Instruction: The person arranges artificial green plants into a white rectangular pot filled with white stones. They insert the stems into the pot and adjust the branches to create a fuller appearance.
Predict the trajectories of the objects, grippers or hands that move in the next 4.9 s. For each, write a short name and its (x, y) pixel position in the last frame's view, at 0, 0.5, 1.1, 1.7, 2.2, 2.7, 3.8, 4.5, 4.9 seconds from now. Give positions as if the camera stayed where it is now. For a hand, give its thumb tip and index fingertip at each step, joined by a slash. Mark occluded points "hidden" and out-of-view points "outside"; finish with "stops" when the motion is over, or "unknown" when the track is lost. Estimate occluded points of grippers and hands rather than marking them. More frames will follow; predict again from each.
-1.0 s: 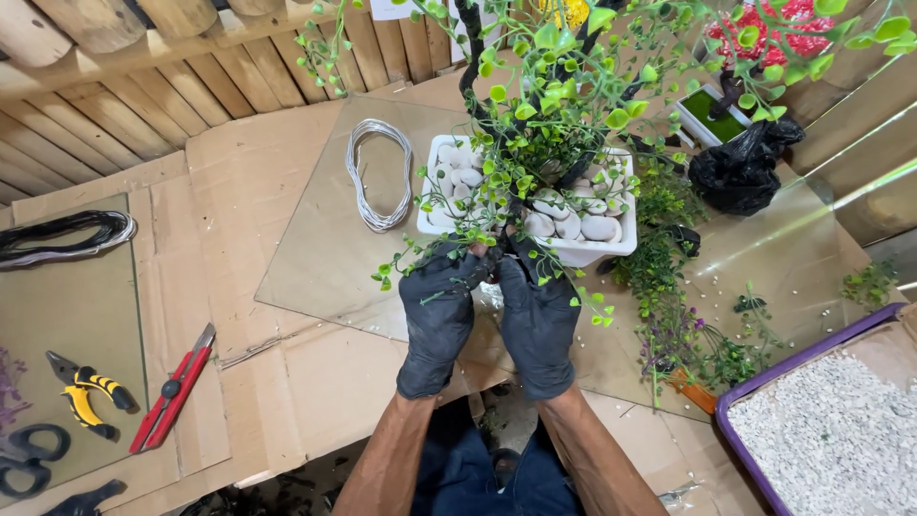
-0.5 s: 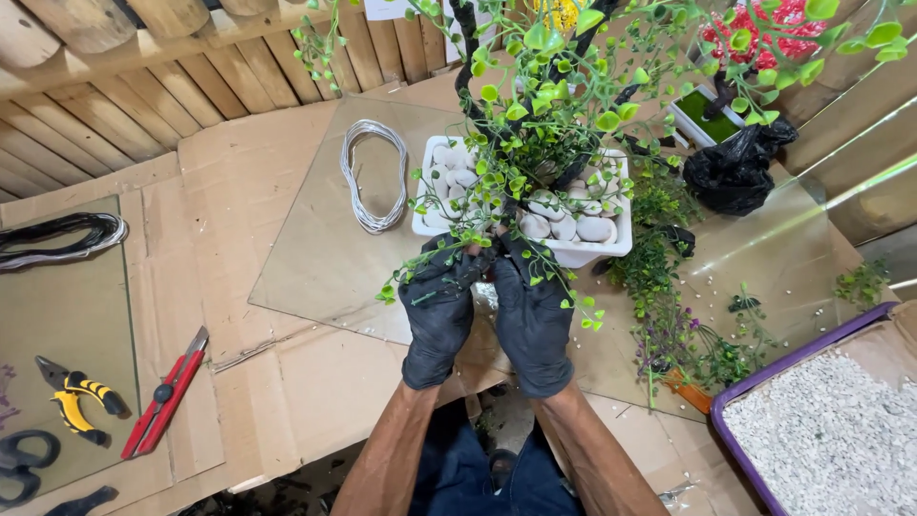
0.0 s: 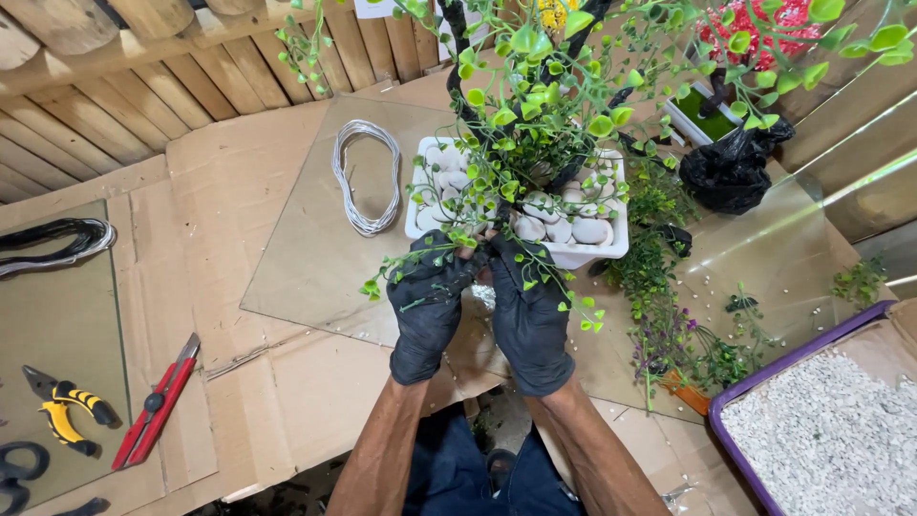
left hand: (465, 254)/(460, 250) (468, 257)/(466, 251) (471, 266)/(466, 258) (454, 268)/(438, 239) (462, 257)/(458, 250) (471, 258)/(463, 254) (468, 252)/(471, 241) (466, 255)/(468, 240) (477, 255)/(470, 251)

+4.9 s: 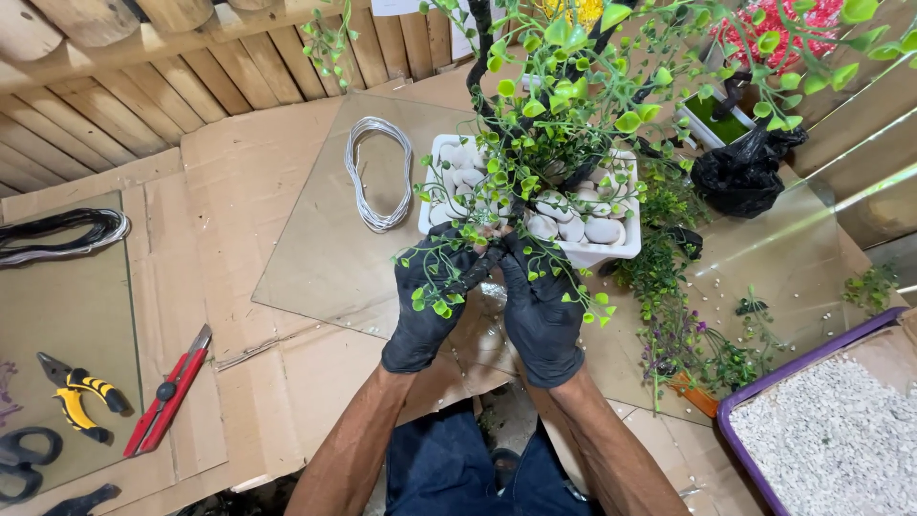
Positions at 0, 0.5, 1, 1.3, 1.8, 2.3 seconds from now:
left hand: (492, 253)/(484, 249) (477, 245)/(484, 237) (481, 246)/(486, 230) (480, 248)/(486, 232) stops

